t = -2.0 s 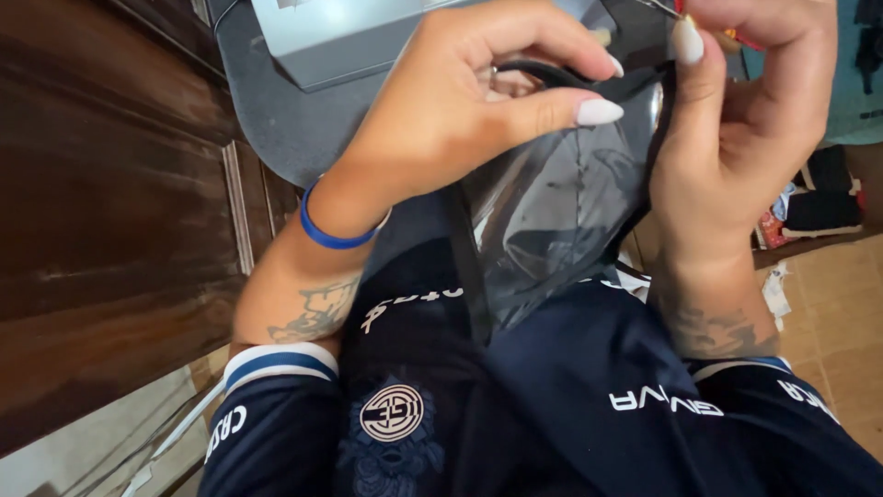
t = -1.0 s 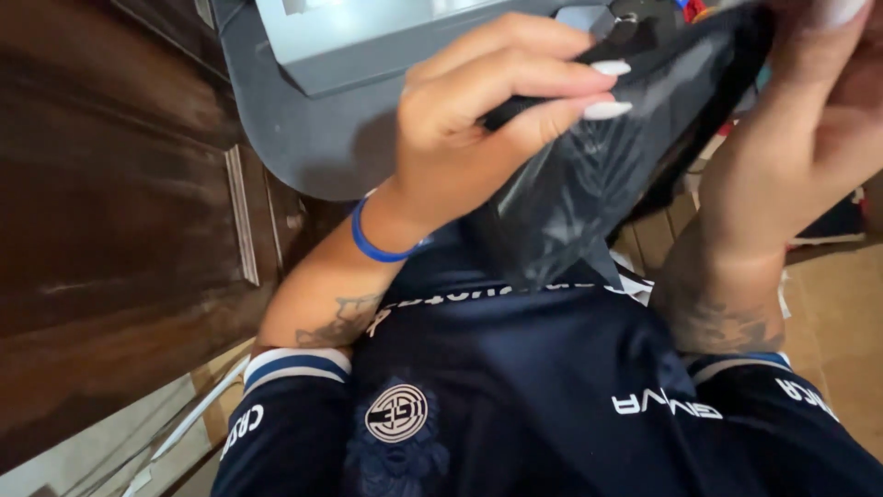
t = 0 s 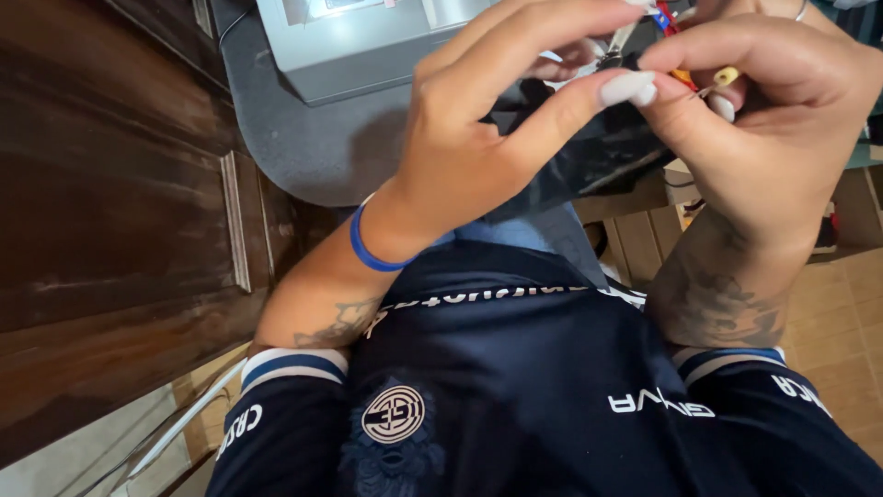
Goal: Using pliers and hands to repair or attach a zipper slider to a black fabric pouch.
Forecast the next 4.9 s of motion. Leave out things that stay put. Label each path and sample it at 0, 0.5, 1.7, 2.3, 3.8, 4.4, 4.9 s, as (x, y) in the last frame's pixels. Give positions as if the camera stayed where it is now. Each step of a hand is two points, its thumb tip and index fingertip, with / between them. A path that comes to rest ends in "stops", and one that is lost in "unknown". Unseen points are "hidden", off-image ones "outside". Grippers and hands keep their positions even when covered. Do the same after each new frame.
black zippered pouch with clear panel: (586, 145) (553, 147) (556, 133) (538, 168) (575, 257) (566, 234) (570, 254)
yellow-handled seam ripper: (722, 79) (716, 62) hidden (621, 112) (760, 50) (723, 134) (697, 194)
left hand: (621, 77)/(621, 32) (601, 96)/(588, 69) (556, 93)/(523, 18) (518, 87)/(543, 88) (591, 144)/(594, 127) (635, 121)/(584, 174) (674, 136)/(626, 206)
right hand: (628, 51)/(650, 61) (626, 41)/(636, 47) (590, 120)/(724, 65) (567, 90)/(584, 79) (610, 136)/(705, 32) (731, 187)/(744, 83) (707, 196)/(717, 180)

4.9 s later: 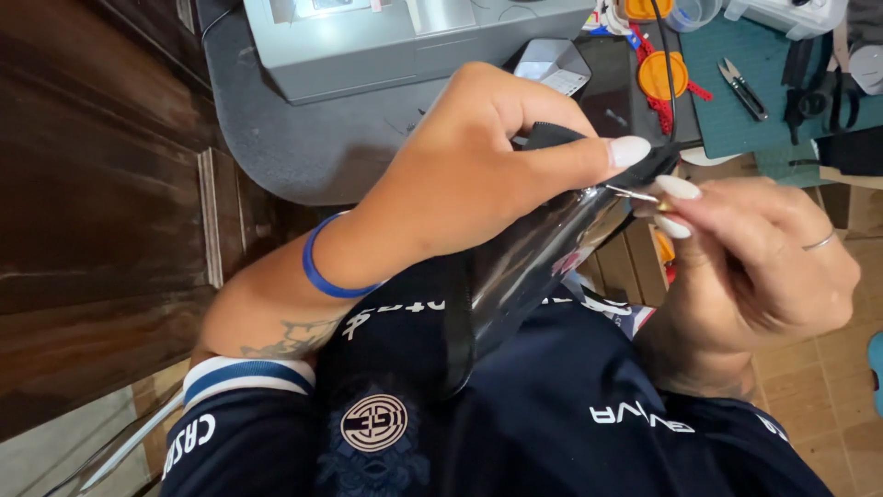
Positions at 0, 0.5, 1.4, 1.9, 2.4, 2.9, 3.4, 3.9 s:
yellow-handled seam ripper: (662, 204) (666, 202) (621, 208) (671, 219) (672, 225) (664, 215) (649, 212) (675, 221)
left hand: (641, 146)/(597, 211) (647, 146)/(599, 199) (620, 170)/(612, 195) (635, 153)/(556, 210) (647, 165)/(534, 211) (650, 170)/(543, 215) (645, 166)/(539, 199) (651, 149)/(539, 191)
right hand: (672, 206)/(681, 191) (681, 192)/(671, 185) (629, 210)/(663, 202) (683, 215)/(714, 218) (675, 227)/(708, 228) (668, 215)/(695, 215) (673, 216)/(704, 216) (677, 224)/(712, 229)

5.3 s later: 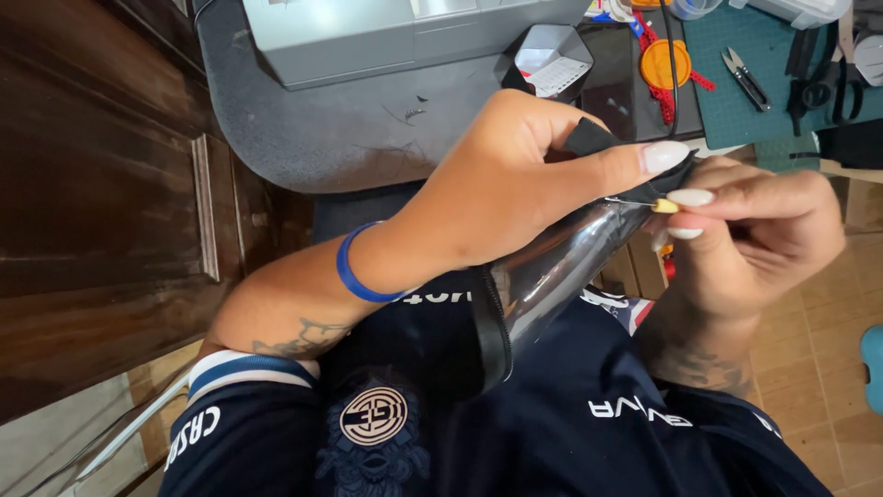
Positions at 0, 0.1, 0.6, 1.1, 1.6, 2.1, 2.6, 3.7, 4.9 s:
black zippered pouch with clear panel: (566, 260) (564, 254) (569, 245) (571, 234) (576, 236) (580, 224) (579, 241) (558, 234) (587, 218)
yellow-handled seam ripper: (664, 206) (661, 203) (846, 113) (737, 75) (739, 64) (777, 66) (683, 207) (654, 177) (735, 100)
left hand: (663, 155)/(579, 215) (667, 155)/(570, 208) (658, 133)/(610, 194) (676, 139)/(656, 137) (651, 184)/(633, 172) (658, 141)/(642, 150) (643, 149)/(644, 166) (648, 138)/(638, 163) (642, 131)/(638, 127)
right hand: (682, 211)/(697, 202) (679, 211)/(696, 201) (849, 134)/(825, 105) (772, 82)/(751, 63) (772, 70)/(748, 67) (799, 99)/(801, 73) (701, 209)/(714, 201) (667, 181)/(683, 174) (752, 102)/(754, 108)

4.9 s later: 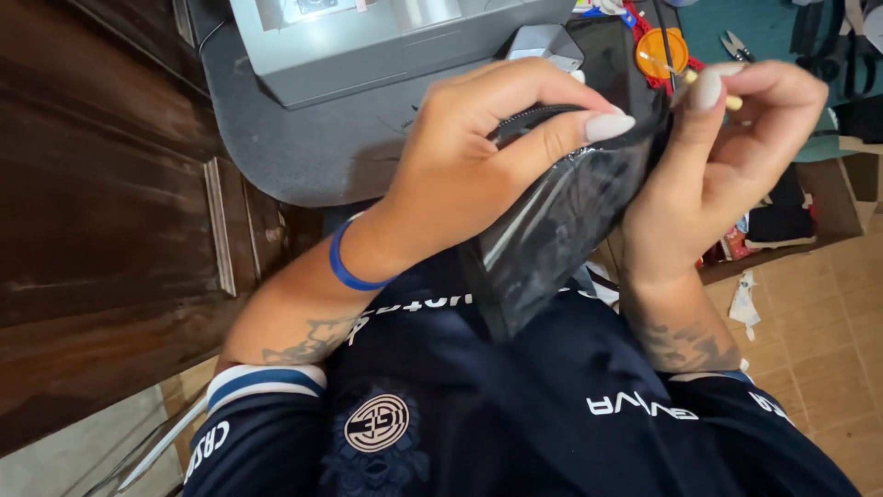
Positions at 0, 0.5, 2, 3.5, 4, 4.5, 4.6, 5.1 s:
black zippered pouch with clear panel: (566, 214) (563, 213) (536, 213) (545, 204) (466, 170) (429, 152) (444, 158) (469, 173)
yellow-handled seam ripper: (704, 86) (747, 102) (627, 166) (778, 61) (612, 56) (527, 54) stops
left hand: (609, 125)/(606, 120) (633, 111)/(618, 117) (613, 103)/(609, 122) (599, 114)/(600, 109) (467, 65)/(467, 65) (420, 60)/(420, 62) (442, 66)/(442, 63) (442, 79)/(462, 48)
right hand: (719, 87)/(726, 92) (775, 117)/(782, 124) (656, 170)/(659, 164) (762, 49)/(774, 52) unknown

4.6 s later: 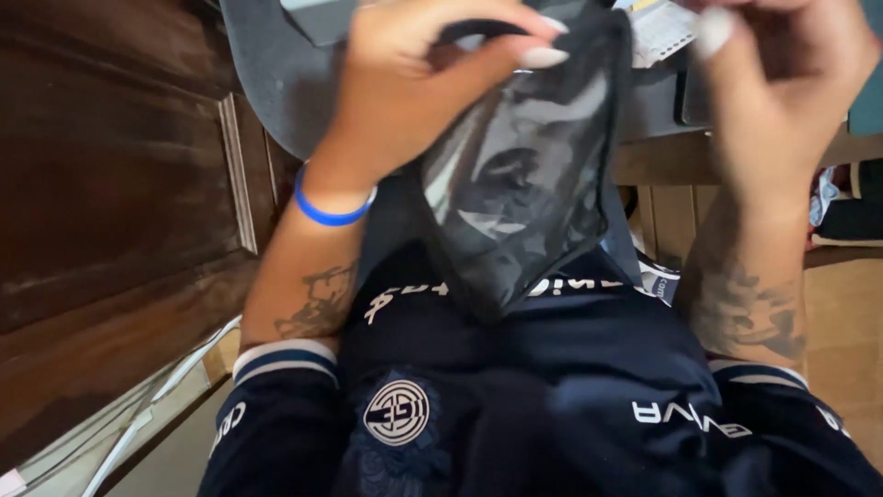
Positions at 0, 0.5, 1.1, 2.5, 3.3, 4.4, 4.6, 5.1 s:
black zippered pouch with clear panel: (524, 166) (554, 190) (560, 213) (568, 247) (602, 239) (601, 261) (600, 258) (591, 268)
left hand: (543, 40)/(545, 35) (551, 74)/(590, 30) (564, 84)/(586, 35) (575, 144)/(585, 132) (598, 150)/(634, 93) (596, 201)/(617, 165) (589, 207)/(611, 149) (615, 203)/(604, 177)
right hand: (698, 18)/(720, 18) (603, 48)/(637, 61) (561, 157)/(627, 92) (609, 189)/(661, 156) (695, 127)/(738, 100) (649, 204)/(631, 125) (647, 183)/(653, 114) (635, 218)/(662, 157)

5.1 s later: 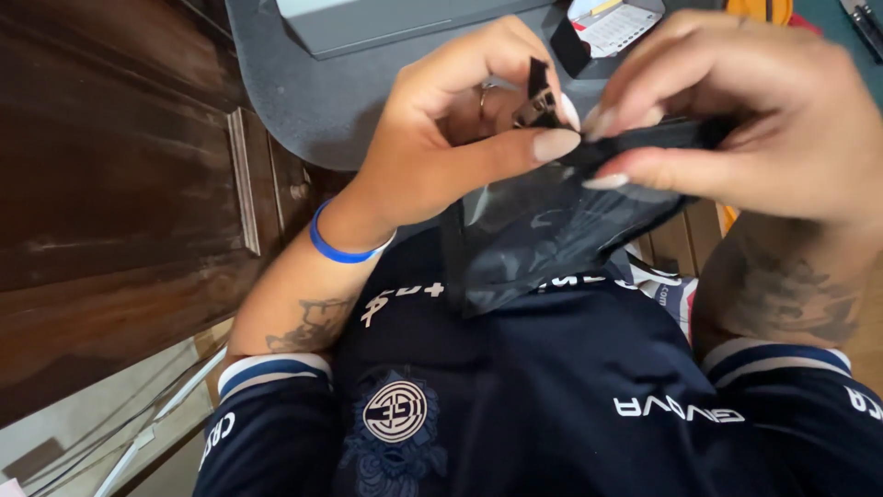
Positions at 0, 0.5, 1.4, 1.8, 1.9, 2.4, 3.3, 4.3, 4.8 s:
black zippered pouch with clear panel: (559, 214) (549, 211) (565, 189) (563, 193) (563, 193) (553, 189) (543, 195) (541, 196) (549, 197)
left hand: (569, 142)/(555, 116) (562, 137)/(538, 116) (570, 84)/(551, 77) (569, 89)/(582, 34) (572, 102)/(581, 28) (549, 68)/(531, 46) (569, 84)/(557, 65) (559, 87)/(544, 103) (561, 103)/(551, 104)
right hand: (599, 173)/(616, 112) (601, 134)/(594, 136) (596, 79)/(628, 59) (594, 55)/(622, 57) (589, 59)/(618, 56) (589, 51)/(633, 52) (581, 52)/(626, 45) (608, 59)/(662, 23) (594, 71)/(630, 25)

